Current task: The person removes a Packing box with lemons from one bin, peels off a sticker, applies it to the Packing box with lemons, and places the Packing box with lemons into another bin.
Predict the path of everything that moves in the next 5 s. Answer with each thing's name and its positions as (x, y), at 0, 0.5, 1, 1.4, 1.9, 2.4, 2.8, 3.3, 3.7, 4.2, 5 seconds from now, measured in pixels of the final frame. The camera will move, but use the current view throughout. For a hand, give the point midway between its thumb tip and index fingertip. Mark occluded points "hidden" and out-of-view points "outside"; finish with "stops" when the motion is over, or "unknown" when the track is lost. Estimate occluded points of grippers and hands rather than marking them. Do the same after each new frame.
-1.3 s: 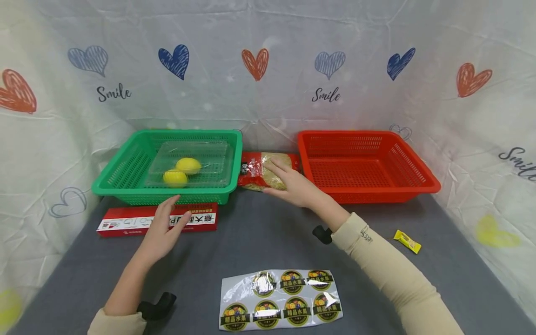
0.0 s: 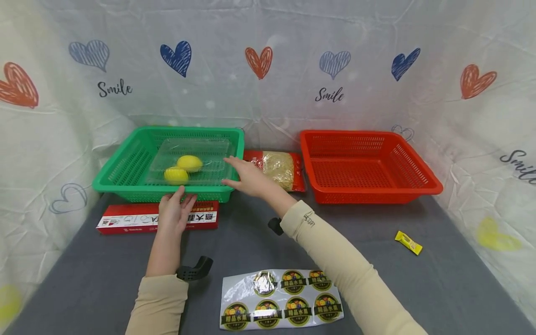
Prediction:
clear plastic box with two lemons: (191, 161) (191, 161) (191, 161) (189, 162) (188, 161) (185, 160) (184, 160) (182, 162) (184, 161) (183, 159) (181, 150)
right hand: (221, 170) (214, 169) (206, 163) (205, 163) (210, 158) (209, 156) (206, 156) (203, 159) (206, 156) (208, 152) (218, 143)

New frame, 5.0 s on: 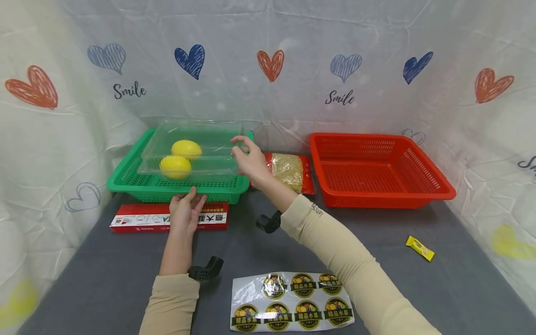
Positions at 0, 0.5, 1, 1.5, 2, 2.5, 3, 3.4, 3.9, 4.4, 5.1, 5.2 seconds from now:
clear plastic box with two lemons: (194, 151) (209, 152) (231, 158) (247, 167) (262, 181) (275, 199) (284, 220) (284, 226) (283, 231) (282, 224) stops
right hand: (230, 144) (253, 148) (277, 159) (293, 169) (308, 185) (323, 206) (333, 226) (331, 234) (325, 238) (323, 231) stops

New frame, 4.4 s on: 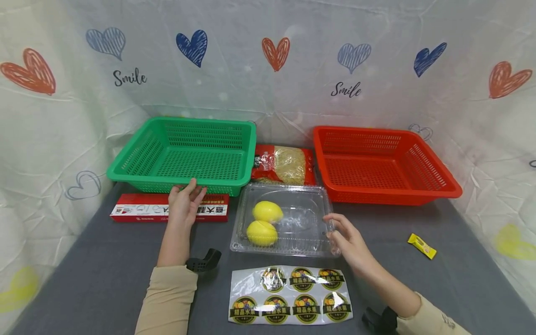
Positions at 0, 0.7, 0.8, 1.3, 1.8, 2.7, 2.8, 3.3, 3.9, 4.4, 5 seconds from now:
left hand: (188, 181) (189, 180) (189, 181) (191, 180) (204, 197) (237, 263) (241, 268) (253, 286) (254, 290) (253, 289) (257, 282)
right hand: (325, 228) (324, 223) (323, 223) (328, 222) (337, 230) (290, 275) (285, 279) (270, 281) (268, 279) (270, 277) (277, 274)

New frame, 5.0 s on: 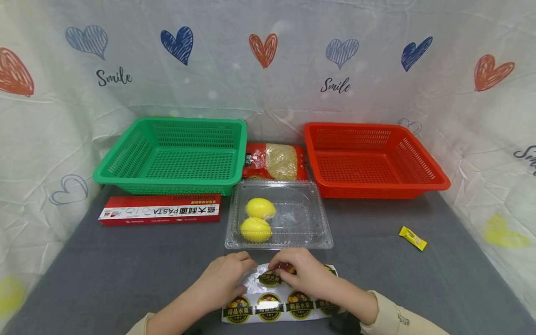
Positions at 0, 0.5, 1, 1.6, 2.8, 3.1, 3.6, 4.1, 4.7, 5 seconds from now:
round black and gold fruit sticker: (271, 277) (273, 267) (271, 245) (277, 219) (277, 205) stops
left hand: (250, 281) (262, 269) (259, 248) (266, 223) (268, 206) (268, 208) (267, 206) (265, 203) (267, 206) (269, 207)
right hand: (270, 273) (274, 261) (280, 244) (285, 223) (283, 208) (283, 208) (284, 206) (283, 203) stops

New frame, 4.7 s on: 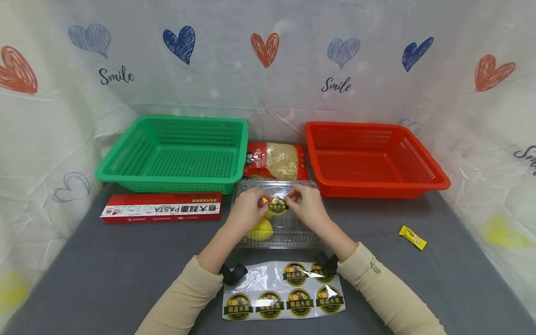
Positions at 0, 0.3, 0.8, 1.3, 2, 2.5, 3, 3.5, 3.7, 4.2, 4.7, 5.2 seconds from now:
left hand: (267, 204) (269, 206) (254, 198) (242, 198) (238, 199) (238, 201) (238, 202) (239, 200) (239, 200) (238, 202) stops
right hand: (285, 200) (284, 198) (298, 191) (327, 187) (359, 190) (371, 187) (387, 184) stops

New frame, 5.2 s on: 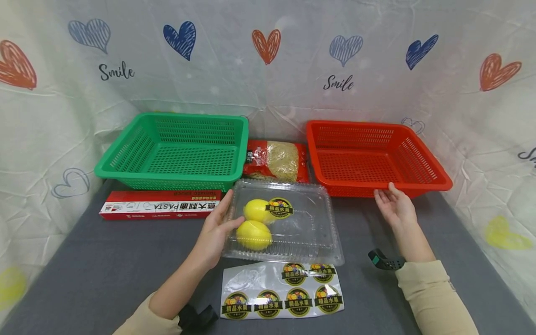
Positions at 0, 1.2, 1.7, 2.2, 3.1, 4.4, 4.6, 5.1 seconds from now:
clear plastic box with two lemons: (283, 221) (312, 189) (328, 173) (340, 160) (364, 150) (361, 159) stops
round black and gold fruit sticker: (279, 207) (307, 174) (322, 158) (336, 148) (360, 133) (361, 151) stops
left hand: (236, 203) (258, 169) (277, 153) (296, 142) (321, 130) (335, 144) (337, 144) (344, 160)

